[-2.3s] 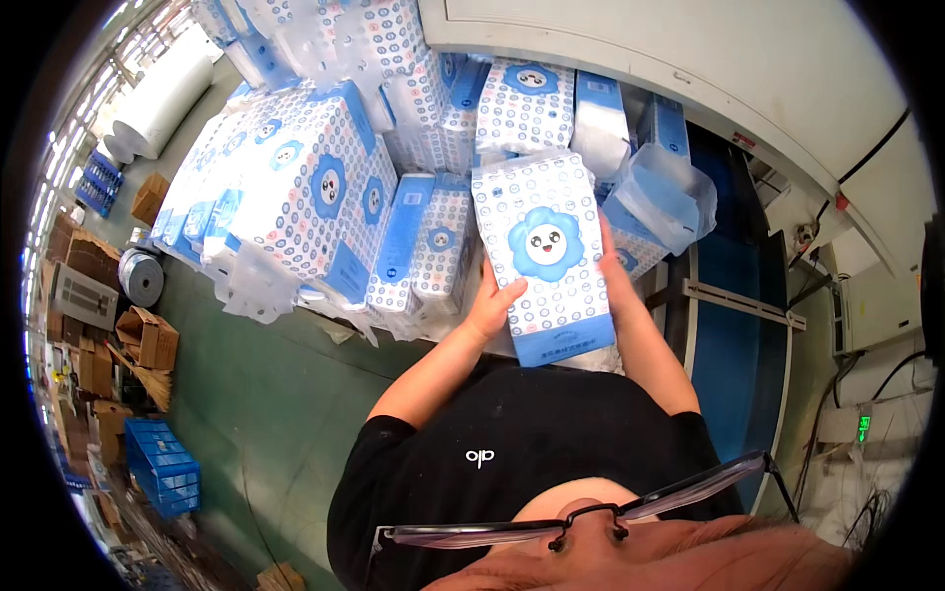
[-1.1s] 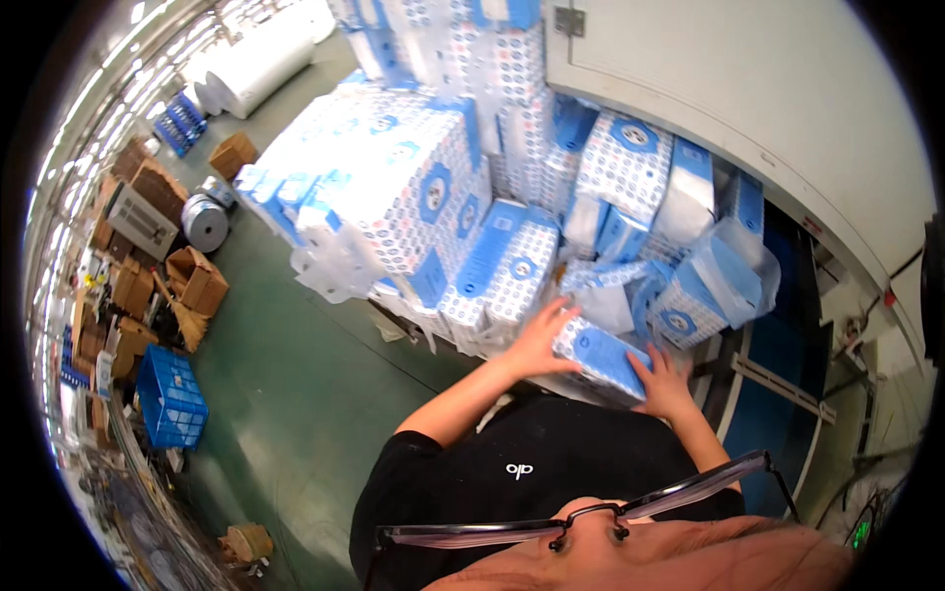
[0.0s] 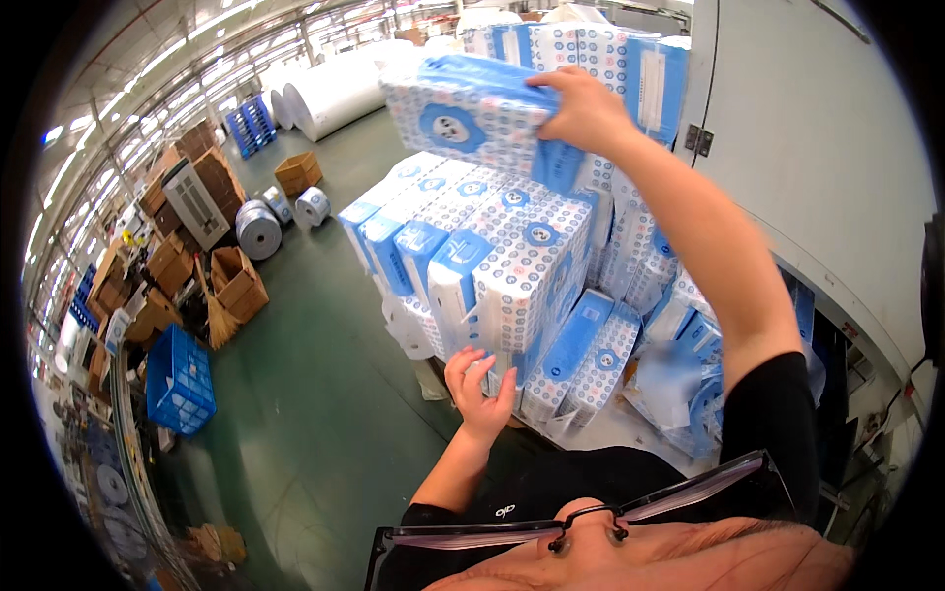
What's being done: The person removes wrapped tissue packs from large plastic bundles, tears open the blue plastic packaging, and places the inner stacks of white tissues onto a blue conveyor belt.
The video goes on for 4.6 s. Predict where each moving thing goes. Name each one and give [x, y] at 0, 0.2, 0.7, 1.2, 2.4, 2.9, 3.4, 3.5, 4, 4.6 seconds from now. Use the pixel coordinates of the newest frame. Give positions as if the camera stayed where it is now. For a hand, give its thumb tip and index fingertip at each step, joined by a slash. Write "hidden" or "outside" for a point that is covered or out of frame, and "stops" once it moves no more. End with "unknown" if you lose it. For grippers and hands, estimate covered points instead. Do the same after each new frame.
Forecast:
blue and white tissue pack: [480, 121] [459, 144] stops
blue and white tissue pack wrapper: [532, 269] [532, 269] [544, 264] [648, 381] [684, 464] [669, 476] [671, 470] [673, 482] [663, 488] [690, 427]
long white tissue stack: hidden hidden hidden hidden hidden [674, 451] [679, 454] [677, 464] [666, 465] [638, 453]
left hand: [508, 371]/[489, 358] [520, 353]/[484, 329] [551, 330]/[489, 308] [540, 427]/[539, 376] [651, 433]/[648, 412] [649, 504]/[638, 493] [654, 421]/[647, 389] [643, 421]/[636, 403] [610, 424]/[600, 422] [616, 434]/[597, 390]
right hand: [546, 131]/[534, 88] [524, 147]/[515, 118] [627, 302]/[627, 289] [708, 440]/[736, 364] [717, 501]/[721, 481] [715, 438]/[716, 442] [711, 469]/[720, 467] [710, 478]/[720, 477] [741, 470]/[720, 473] [716, 448]/[702, 449]

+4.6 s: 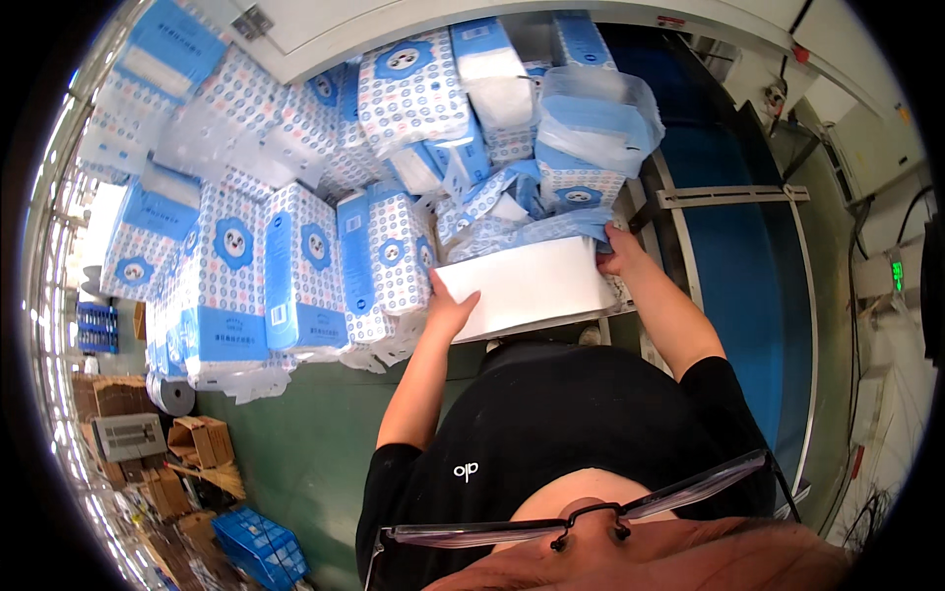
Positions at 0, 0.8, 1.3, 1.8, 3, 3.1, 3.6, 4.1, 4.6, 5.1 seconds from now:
blue and white tissue pack wrapper: [549, 229] [553, 240] [547, 214] [467, 228] stops
long white tissue stack: [521, 287] [527, 290] [504, 292] [484, 302] [514, 297] [516, 296] [501, 299] stops
loose white tissue sheet: hidden hidden hidden hidden [591, 276] [601, 272] [603, 270] [622, 223] stops
left hand: [479, 293]/[431, 268] [467, 312]/[449, 297] [592, 308]/[587, 298] [594, 302]/[598, 290] [583, 292]/[579, 285] [581, 289]/[577, 286] [587, 296]/[583, 288] stops
right hand: [604, 221]/[592, 230] [599, 240]/[597, 236] [572, 195]/[564, 193] [513, 251]/[509, 234] [619, 276]/[624, 268] [635, 268]/[635, 260] [591, 223]/[590, 212] [591, 156]/[590, 149] [592, 156]/[587, 141] [678, 99]/[665, 74]

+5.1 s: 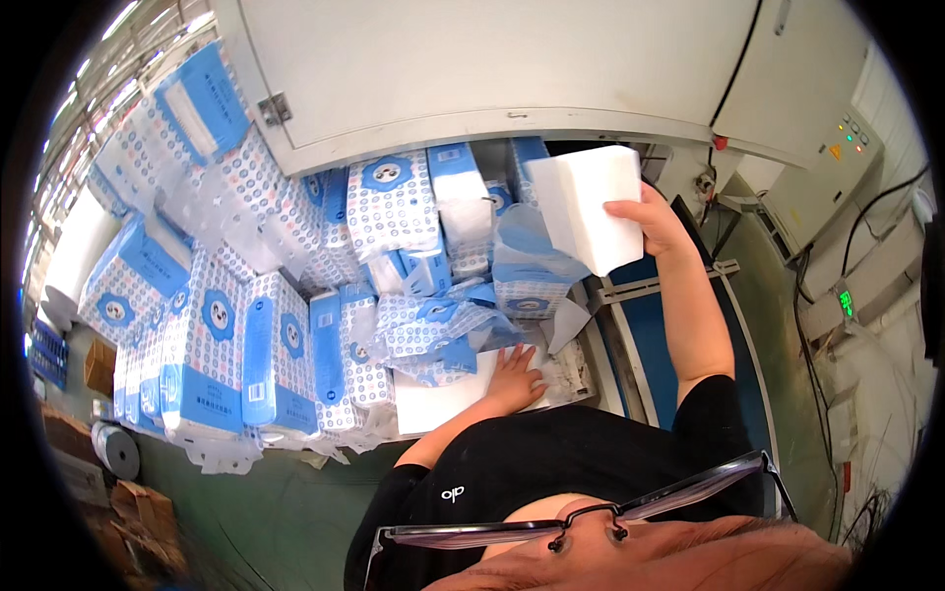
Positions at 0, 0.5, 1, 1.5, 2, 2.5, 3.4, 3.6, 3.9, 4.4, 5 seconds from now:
long white tissue stack: [461, 393] [460, 387] [463, 394] [487, 391] [488, 393] [490, 385] [626, 374] [693, 401] [696, 431] [707, 481] hidden
small white tissue stack: [594, 207] [647, 268] [579, 382] [561, 377] hidden hidden hidden hidden hidden hidden hidden
left hand: [545, 387]/[539, 379] [540, 387]/[534, 380] [540, 396]/[537, 385] [476, 394]/[473, 391] [406, 423]/[401, 426] [443, 420]/[425, 407] [558, 401]/[523, 356] [674, 406]/[659, 345] [684, 430]/[663, 392] [687, 471]/[672, 484] [361, 328]/[350, 315]
right hand: [611, 209]/[602, 189] [659, 243]/[627, 210] [577, 380]/[585, 360] [547, 379]/[568, 356] [544, 375]/[556, 366] [551, 383]/[573, 346] [675, 406]/[718, 381] [730, 421]/[751, 408] [729, 433]/[747, 427] [740, 455]/[759, 443] [553, 411]/[556, 372]

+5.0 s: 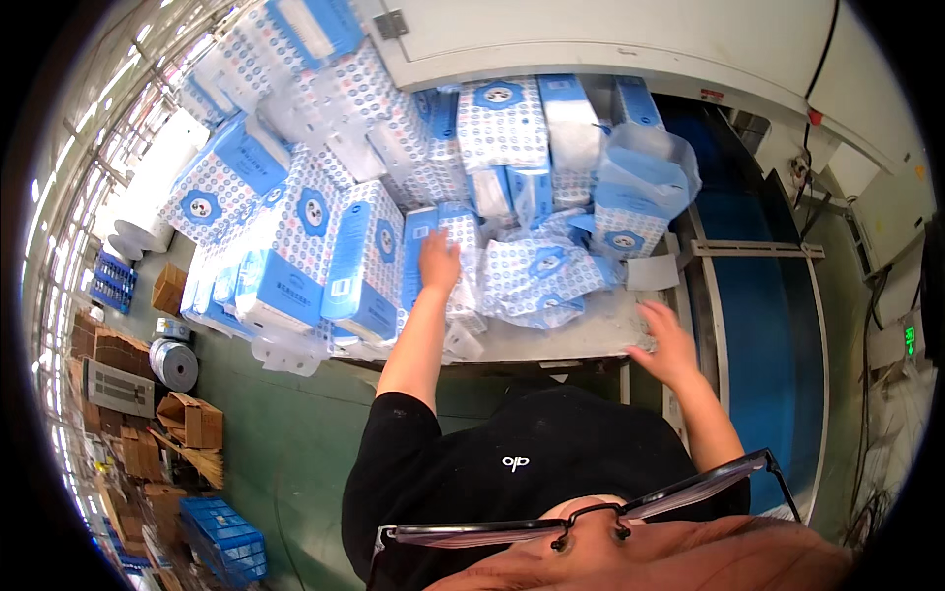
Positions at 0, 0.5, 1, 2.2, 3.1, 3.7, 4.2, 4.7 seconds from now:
blue and white tissue pack wrapper: [543, 278] [567, 292] [569, 285] hidden hidden [526, 247] stops
blue and white tissue pack wrapper: [461, 266] [469, 301] [481, 301] [547, 251] [530, 262] [560, 302] [567, 300] [579, 304]
left hand: [460, 244]/[451, 230] [502, 313]/[473, 283] [465, 350]/[429, 298] [476, 274]/[452, 251] [532, 296]/[498, 240] [546, 329]/[541, 297] [522, 296]/[511, 277] [516, 282]/[510, 283]
right hand: [636, 352]/[646, 311] [570, 301]/[562, 275] [547, 305]/[557, 279] [581, 237]/[557, 225] [565, 236]/[533, 250] [594, 264]/[594, 273] [560, 298]/[556, 279] [650, 313]/[634, 289]

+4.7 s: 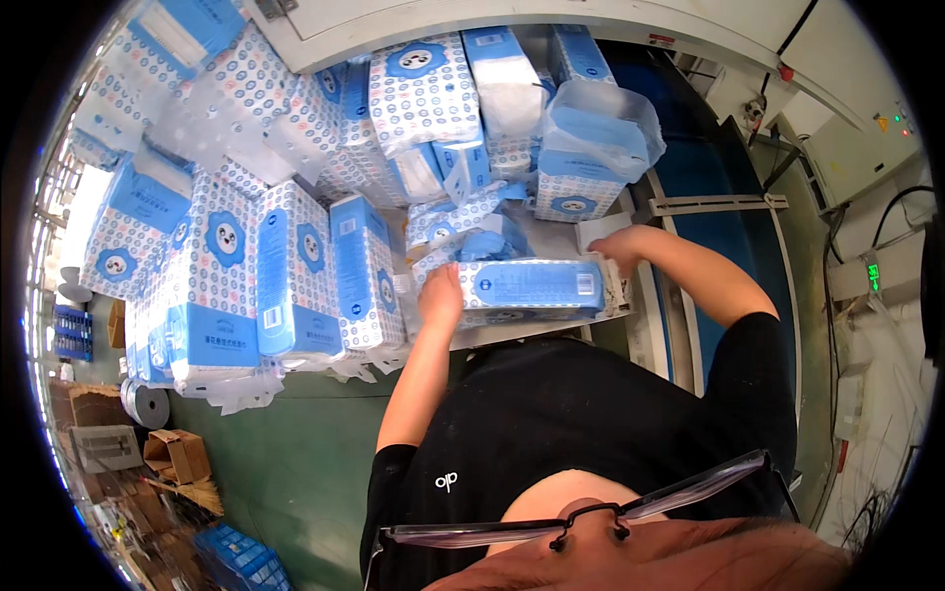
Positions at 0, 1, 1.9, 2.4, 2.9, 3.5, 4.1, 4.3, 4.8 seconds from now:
blue and white tissue pack wrapper: [529, 287] [494, 308] [516, 310] [486, 269] [485, 256] stops
long white tissue stack: hidden [493, 277] [516, 275] [507, 306] [488, 314] [475, 310] [491, 313] [501, 306] [488, 307]
left hand: [455, 265]/[448, 266] [502, 351]/[484, 351] [430, 294]/[422, 295] [445, 304]/[445, 290] [445, 319]/[419, 291] [437, 323]/[409, 305] [437, 317]/[433, 314] [437, 318]/[442, 317] [438, 329]/[439, 324]
right hand: [605, 277]/[583, 251] [527, 216]/[532, 214] [587, 255]/[590, 252] [564, 287]/[565, 257] [542, 231]/[525, 238] [562, 239]/[541, 239] [531, 291]/[546, 279] [539, 284]/[555, 267] [499, 286]/[502, 272]

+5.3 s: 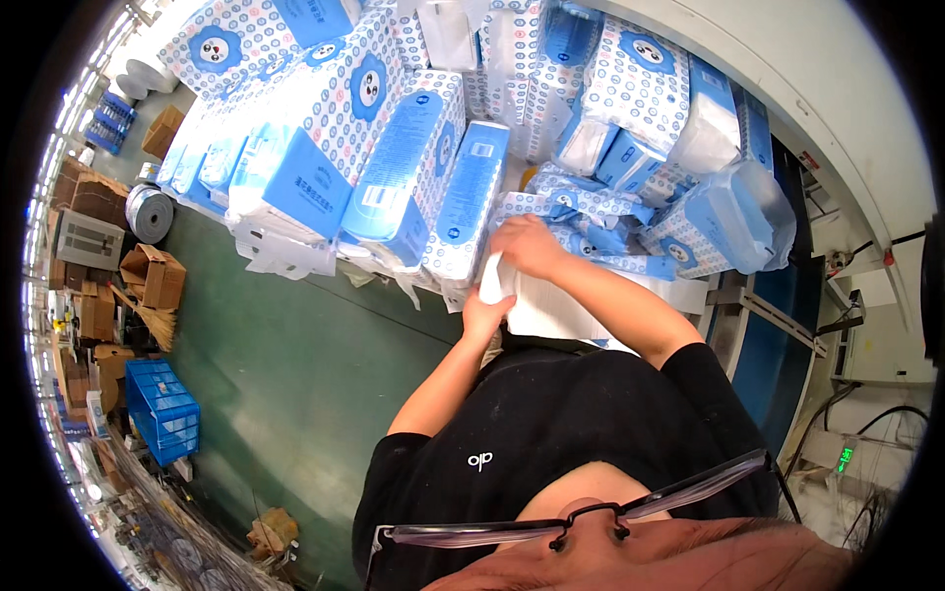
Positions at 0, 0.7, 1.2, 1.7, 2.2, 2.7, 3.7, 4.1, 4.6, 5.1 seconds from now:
long white tissue stack: [558, 307] [568, 302] [570, 299] [567, 301] [574, 295] [536, 289] [535, 286] [540, 286] [528, 286] [528, 285]
folded white tissue wad: [495, 276] [716, 270] [686, 287] stops
loose white tissue sheet: hidden hidden hidden hidden hidden hidden [620, 315] [667, 295] stops
left hand: [509, 296]/[495, 286] [497, 304]/[488, 288] [508, 289]/[503, 275] [521, 290]/[511, 268] [529, 318]/[505, 271] [511, 280]/[480, 244] [591, 314]/[593, 310] [593, 323]/[595, 316] [598, 326]/[597, 314] [601, 326]/[598, 315]
right hand: [506, 257]/[501, 250] [711, 314]/[714, 294] [649, 310]/[655, 316] [611, 307]/[623, 293] [605, 336]/[634, 300] [582, 302]/[592, 296] [659, 320]/[659, 315] [681, 304]/[686, 290] [704, 212]/[705, 213] [696, 219]/[696, 218]

